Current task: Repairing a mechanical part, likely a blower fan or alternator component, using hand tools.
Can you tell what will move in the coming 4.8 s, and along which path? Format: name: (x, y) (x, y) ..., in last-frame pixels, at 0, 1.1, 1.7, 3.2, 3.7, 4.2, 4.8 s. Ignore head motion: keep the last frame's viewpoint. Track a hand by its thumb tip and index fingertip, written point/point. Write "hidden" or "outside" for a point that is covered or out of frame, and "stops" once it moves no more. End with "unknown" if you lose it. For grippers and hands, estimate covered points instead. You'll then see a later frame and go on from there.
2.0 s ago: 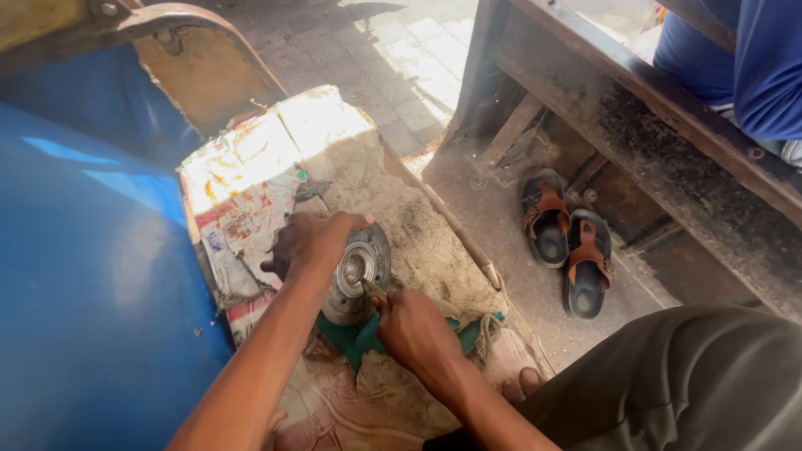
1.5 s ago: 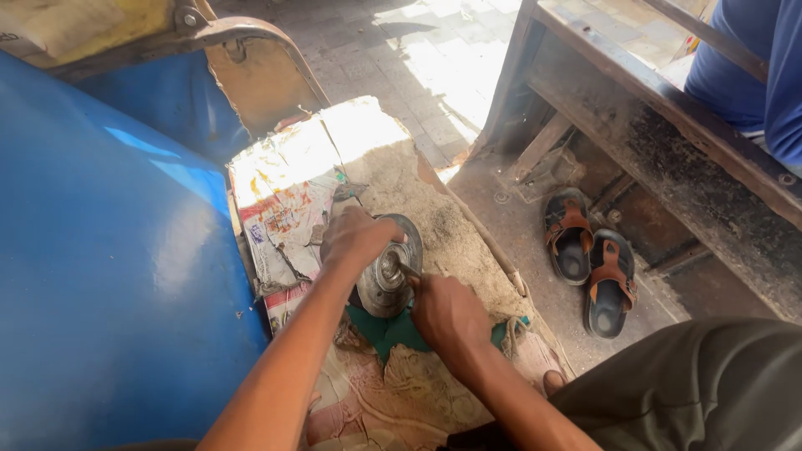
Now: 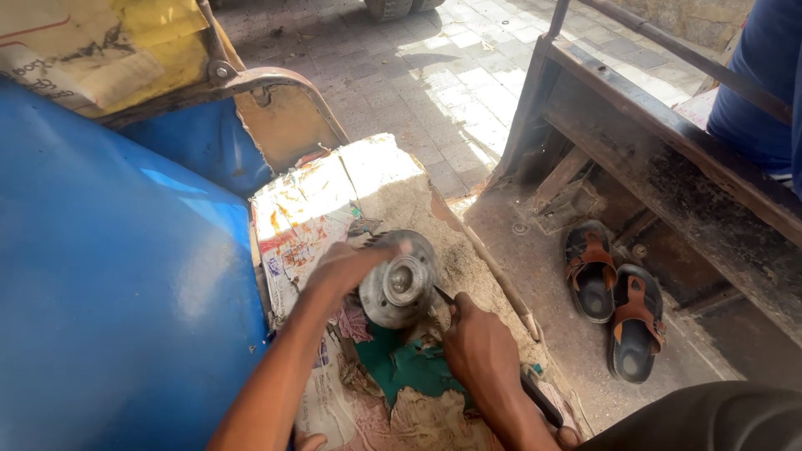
round metal hub assembly: (397, 278) (360, 329) (402, 312) (405, 294) (405, 299) (411, 298) (421, 297)
long flat metal pry tool: (499, 357) (476, 361) (414, 335) (497, 376) (493, 385) (496, 398) (504, 395)
left hand: (404, 244)/(375, 257) (400, 308)/(380, 273) (437, 270)/(410, 264) (426, 247)/(407, 248) (432, 257)/(411, 253) (437, 258)/(414, 248) (447, 259)/(419, 250)
right hand: (457, 306)/(458, 314) (453, 327)/(443, 318) (414, 337)/(420, 353) (440, 333)/(427, 324) (426, 335)/(419, 332) (425, 343)/(420, 343) (433, 340)/(432, 344)

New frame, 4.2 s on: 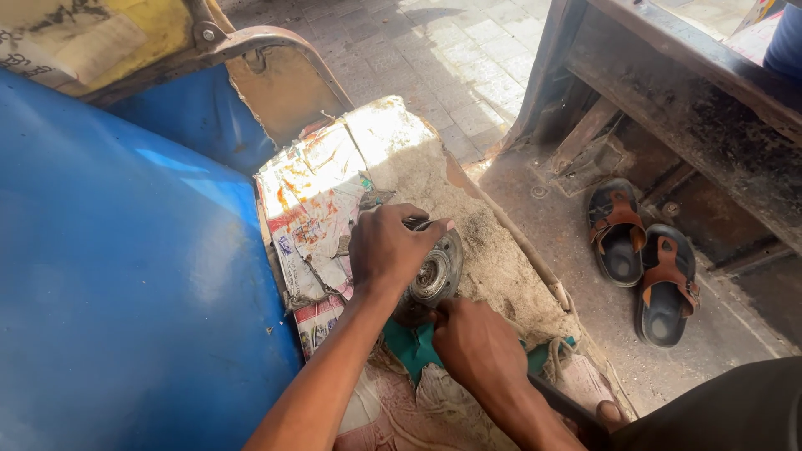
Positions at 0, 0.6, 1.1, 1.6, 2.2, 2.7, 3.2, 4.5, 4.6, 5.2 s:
round metal hub assembly: (424, 269) (434, 268) (435, 272) (432, 284) (423, 283) stops
long flat metal pry tool: (518, 370) (526, 366) (527, 364) (547, 356) (521, 362) (435, 306) (441, 302) (546, 294) (554, 278) (531, 295)
left hand: (450, 225)/(424, 216) (461, 226)/(430, 217) (463, 230)/(433, 221) (464, 213)/(434, 230) (462, 245)/(448, 236) (453, 231)/(431, 254) (454, 227)/(436, 234) (456, 243)/(439, 221) (456, 244)/(439, 224) (448, 241)/(439, 230)
right hand: (441, 315)/(435, 316) (448, 312)/(447, 316) (445, 312)/(442, 313) (444, 324)/(452, 333) (461, 311)/(451, 303) (444, 312)/(438, 310) (441, 309)/(439, 310) (475, 284)/(473, 273) (475, 282)/(473, 273) (455, 287)/(457, 277)

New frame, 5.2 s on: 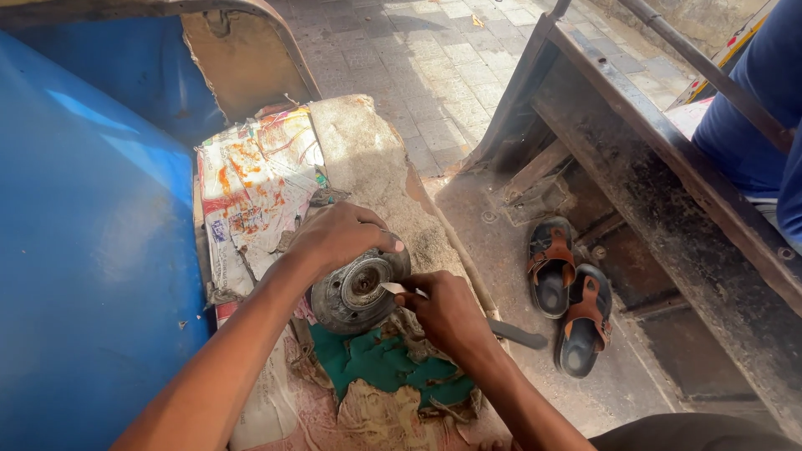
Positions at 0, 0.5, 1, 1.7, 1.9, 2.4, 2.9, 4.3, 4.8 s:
long flat metal pry tool: (466, 316) (468, 327) (473, 316) (467, 327) (474, 310) (476, 305) (474, 308) (466, 343) (448, 343)
left hand: (394, 249)/(386, 237) (398, 248)/(384, 238) (397, 245)/(384, 235) (399, 249)/(382, 236) (401, 240)/(381, 235) (397, 242)/(380, 239) (398, 240)/(378, 235) (390, 212)/(374, 238) (406, 217)/(376, 229)
right hand: (393, 298)/(397, 287) (402, 299)/(402, 287) (401, 293)/(400, 287) (405, 302)/(399, 293) (410, 282)/(406, 273) (409, 280)/(404, 273) (405, 283)/(405, 274) (401, 279)/(405, 279) (404, 282)/(400, 294)

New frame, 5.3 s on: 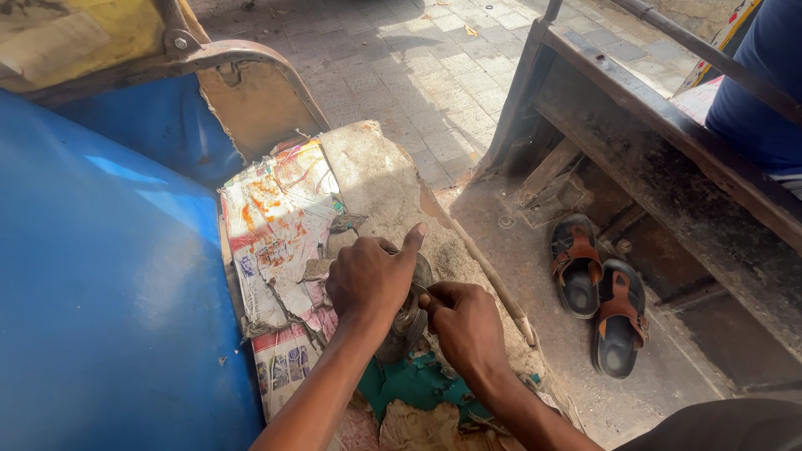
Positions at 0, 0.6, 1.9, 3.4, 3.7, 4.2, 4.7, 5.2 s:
long flat metal pry tool: (482, 361) (492, 354) (489, 354) (510, 324) (513, 320) (514, 319) (511, 328) (511, 330)
left hand: (421, 234)/(391, 258) (403, 223)/(388, 250) (423, 253)/(391, 252) (430, 259)/(403, 267) (430, 258)/(404, 264) (432, 260)/(402, 260) (429, 265)/(412, 249) (429, 267)/(412, 254)
right hand: (426, 299)/(422, 300) (419, 299)/(414, 295) (427, 327)/(412, 320) (448, 331)/(425, 320) (455, 325)/(445, 318) (446, 329)/(430, 318) (446, 326)/(427, 313) (440, 327)/(435, 325)

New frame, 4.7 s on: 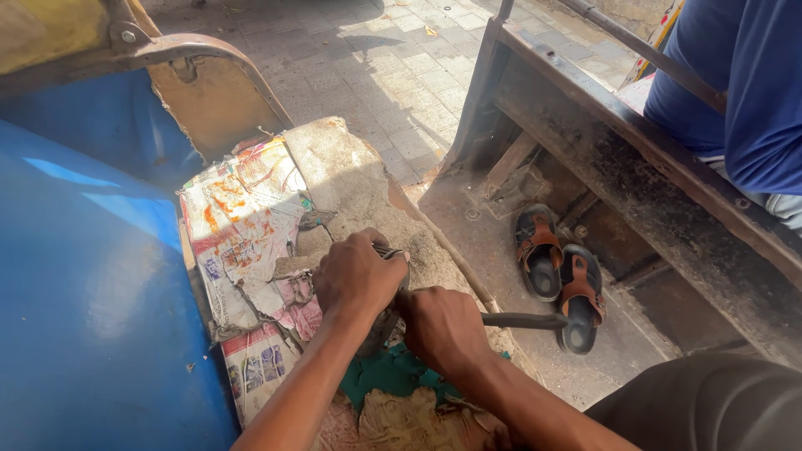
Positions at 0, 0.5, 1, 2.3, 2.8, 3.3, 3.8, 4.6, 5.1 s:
round metal hub assembly: (380, 301) (380, 301) (374, 312) (375, 308) (375, 308) (378, 306) (377, 303) (375, 304) (365, 312)
long flat metal pry tool: (482, 318) (483, 319) (477, 336) (465, 355) (471, 362) (474, 339) (470, 341) (464, 332) (465, 319)
left hand: (401, 259)/(384, 245) (401, 261)/(384, 249) (392, 273)/(378, 256) (395, 270)/(380, 255) (396, 268)/(381, 257) (397, 263)/(383, 254) (396, 257)/(381, 253) (395, 254)/(383, 255) (394, 267)/(368, 241)
right hand: (420, 319)/(401, 308) (414, 320)/(409, 319) (410, 328)/(399, 320) (389, 326)/(386, 327) (396, 330)/(385, 324) (397, 326)/(388, 321) (393, 322)/(393, 325) (389, 320)/(390, 318) (398, 331)/(391, 319)

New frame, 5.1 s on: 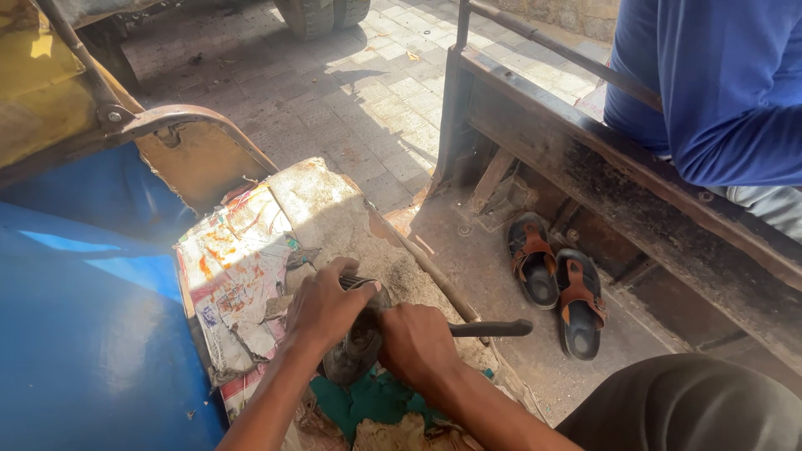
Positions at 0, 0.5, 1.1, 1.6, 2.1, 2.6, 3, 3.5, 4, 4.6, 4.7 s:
round metal hub assembly: (355, 332) (351, 331) (325, 331) (341, 325) (362, 319) (363, 318) (366, 320) (366, 327) (357, 321) stops
long flat metal pry tool: (452, 330) (458, 348) (462, 344) (456, 364) (466, 361) (462, 373) (447, 374) (500, 323) (451, 365) (464, 372) (464, 370)
left hand: (377, 286)/(353, 263) (367, 291)/(340, 289) (362, 286)/(312, 270) (356, 305)/(347, 268) (380, 287)/(343, 269) (375, 280)/(338, 272) (375, 281)/(354, 287) (379, 292)/(347, 279) (375, 284)/(344, 280) stops
right hand: (388, 347)/(381, 336) (382, 337)/(380, 328) (395, 335)/(389, 329) (380, 342)/(392, 317) (389, 329)/(392, 325) (385, 332)/(387, 332) (380, 343)/(383, 337) (421, 273)/(430, 271) (377, 338)/(380, 340) (385, 338)/(392, 331) (390, 337)/(393, 327)

